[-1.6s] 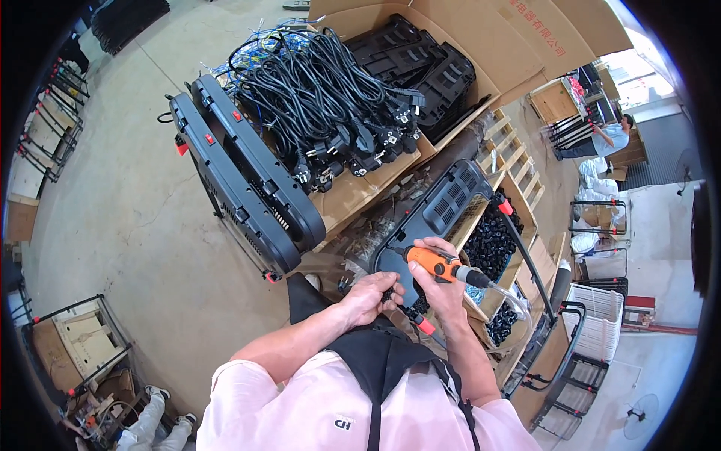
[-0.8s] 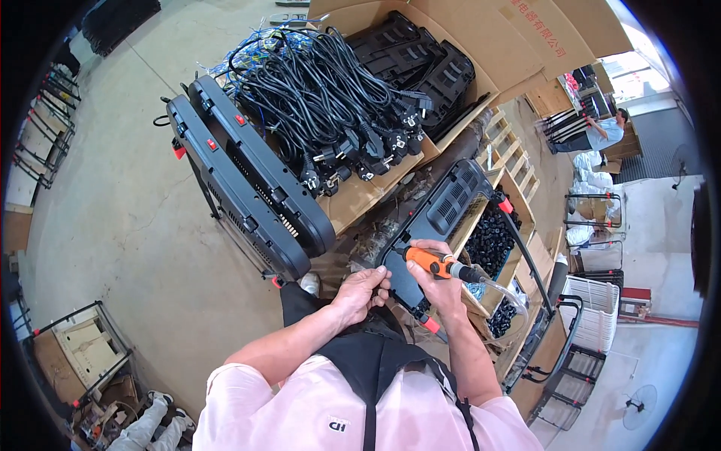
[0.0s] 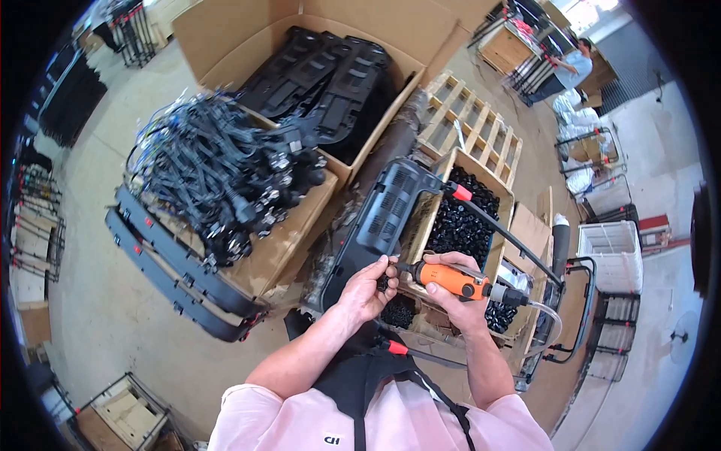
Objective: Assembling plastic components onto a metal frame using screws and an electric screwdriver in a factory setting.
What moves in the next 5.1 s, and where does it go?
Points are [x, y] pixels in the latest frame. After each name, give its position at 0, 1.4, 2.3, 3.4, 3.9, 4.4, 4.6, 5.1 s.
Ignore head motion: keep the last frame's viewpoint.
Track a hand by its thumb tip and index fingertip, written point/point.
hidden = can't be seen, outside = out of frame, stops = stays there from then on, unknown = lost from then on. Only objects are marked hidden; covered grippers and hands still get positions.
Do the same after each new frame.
orange power screwdriver: [460, 282] [477, 176] [487, 184] [460, 149] [453, 150] [464, 156] [465, 166] [458, 164]
handful of small black screws: [383, 282] hidden [417, 210] [424, 231] [420, 226] [408, 210] [404, 204] [401, 202]
left hand: [385, 257]/[397, 261] [424, 231]/[430, 235] [411, 189]/[420, 193] [422, 211]/[433, 214] [418, 203]/[425, 209] [400, 189]/[410, 193] [393, 184]/[403, 186] [391, 183]/[401, 182]
right hand: [429, 287]/[444, 259] [460, 181]/[462, 170] [466, 190]/[471, 169] [439, 158]/[442, 143] [436, 160]/[437, 149] [441, 165]/[444, 145] [442, 177]/[443, 152] [435, 175]/[436, 150]

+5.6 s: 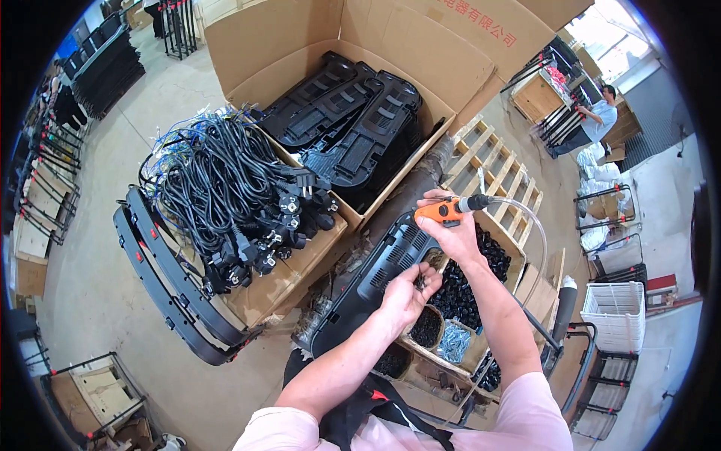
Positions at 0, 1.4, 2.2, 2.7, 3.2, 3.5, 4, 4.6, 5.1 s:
orange power screwdriver: [446, 210] [512, 378] [526, 411] [514, 397] [486, 313] [479, 312] stops
small black plastic cap: hidden hidden hidden hidden [442, 330] [422, 356] [416, 359] stops
handful of small black screws: [419, 282] [388, 355] hidden hidden hidden hidden hidden hidden hidden
left hand: [415, 265]/[426, 267] [398, 342]/[405, 347] [423, 343]/[415, 345] [427, 288]/[427, 280] [444, 325]/[445, 321] [423, 353]/[427, 350] [416, 359]/[420, 356] stops
right hand: [421, 221]/[427, 197] [487, 369]/[511, 350] [512, 403]/[528, 391] [500, 393]/[513, 382] [469, 310]/[474, 306] [452, 338]/[450, 338] [449, 344]/[448, 342] [451, 343]/[449, 343] [442, 350]/[438, 347]

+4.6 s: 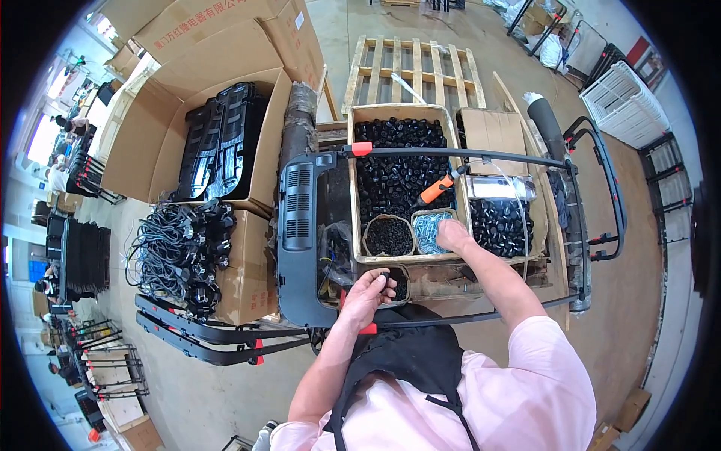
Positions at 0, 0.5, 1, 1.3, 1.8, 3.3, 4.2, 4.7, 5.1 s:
small black plastic cap: [385, 275] [390, 274] [379, 276] [363, 278] [334, 281] hidden [321, 283] [318, 276] hidden
silver bolt: hidden [397, 257] [377, 270] hidden hidden hidden hidden hidden hidden
left hand: [381, 277]/[387, 272] [385, 274]/[391, 268] [376, 280]/[384, 274] [361, 280]/[369, 279] [334, 284]/[343, 284] [311, 309]/[316, 303] [317, 284]/[332, 283] [314, 272]/[329, 272] [303, 274]/[324, 270]
right hand: [444, 235]/[444, 236] [401, 249]/[400, 248] [381, 270]/[382, 268] [370, 277]/[359, 269] [337, 288]/[332, 276] [292, 276]/[289, 264] [312, 271]/[309, 268] [318, 282]/[309, 271] [298, 205]/[296, 195]

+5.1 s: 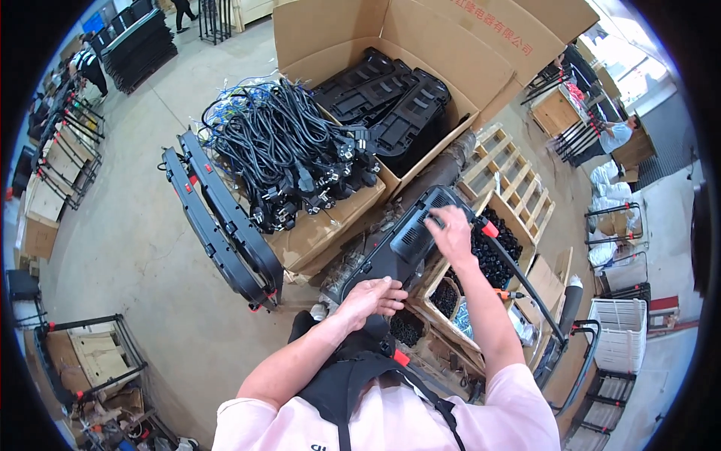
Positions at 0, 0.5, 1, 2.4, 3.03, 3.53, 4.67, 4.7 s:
orange power screwdriver: [502, 294] [502, 294] [502, 294] [502, 294] [502, 294] [491, 282] [504, 299] [502, 298]
handful of small black screws: hidden hidden hidden hidden [437, 310] [413, 329] [421, 278] [421, 278]
left hand: [387, 277]/[398, 286] [382, 292]/[392, 298] [394, 300]/[401, 304] [432, 304]/[435, 309] [436, 297]/[444, 304] [423, 315]/[427, 317] [419, 260]/[427, 267] [418, 259]/[427, 266]
right hand: [427, 224]/[432, 215] [418, 209]/[423, 201] [447, 246]/[449, 242] [447, 299]/[445, 297] [480, 296]/[483, 294] [469, 277]/[479, 277] [471, 295]/[484, 276] [471, 293]/[484, 275]

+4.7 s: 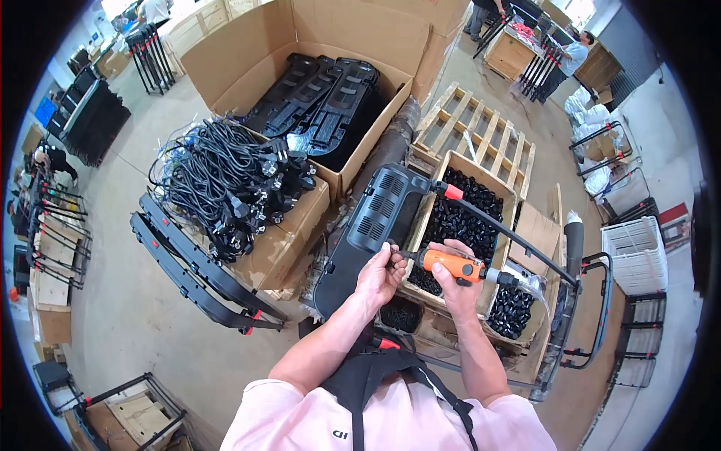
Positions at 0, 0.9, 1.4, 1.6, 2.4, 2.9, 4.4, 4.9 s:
orange power screwdriver: [457, 266] [421, 201] [404, 171] [402, 170] [387, 156] [403, 193] hidden [380, 171]
handful of small black screws: [391, 263] [396, 269] hidden hidden hidden [368, 241] [385, 268] [379, 276]
left hand: [383, 244]/[394, 249] [392, 250]/[404, 250] [385, 257]/[395, 260] [380, 254]/[390, 256] [382, 249]/[390, 253] [362, 223]/[371, 226] [383, 247]/[395, 246] [377, 253]/[389, 255]
right hand: [435, 267]/[447, 243] [410, 207]/[425, 187] [396, 176]/[408, 161] [394, 176]/[407, 160] [380, 170]/[388, 156] [401, 204]/[411, 180] unknown

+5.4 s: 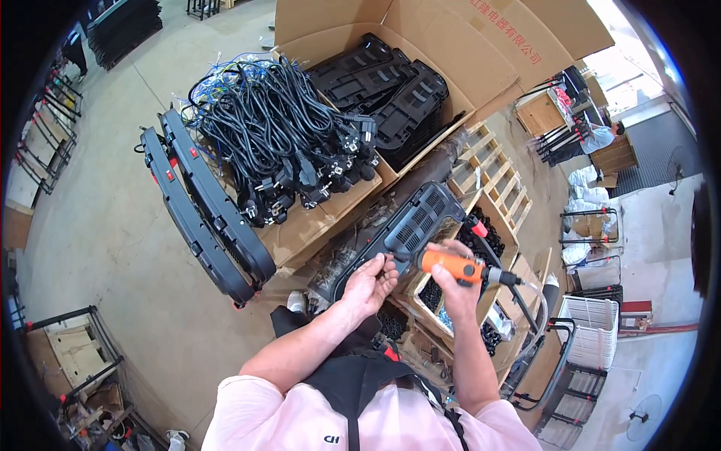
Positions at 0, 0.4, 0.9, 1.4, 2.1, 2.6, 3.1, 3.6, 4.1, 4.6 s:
orange power screwdriver: [457, 267] [453, 284] [428, 272] [415, 263] [432, 289] [435, 292] [424, 291] [410, 288] [401, 287] [419, 298]
handful of small black screws: [381, 275] [379, 281] hidden hidden [362, 296] [363, 294] [365, 294] hidden hidden hidden
left hand: [378, 255]/[390, 258] [375, 260]/[387, 260] [383, 290]/[393, 291] [377, 292]/[386, 294] [358, 274]/[371, 278] [362, 274]/[374, 275] [362, 276]/[375, 273] [363, 275]/[372, 271] [364, 279]/[374, 277] [376, 294]/[387, 293]
right hand: [435, 267]/[447, 242] [432, 285]/[445, 259] [406, 274]/[419, 251] [392, 266]/[401, 247] [408, 291]/[421, 263] [412, 294]/[424, 268] [400, 293]/[413, 268] [385, 291]/[399, 264] [377, 290]/[386, 268] [395, 297]/[411, 271]

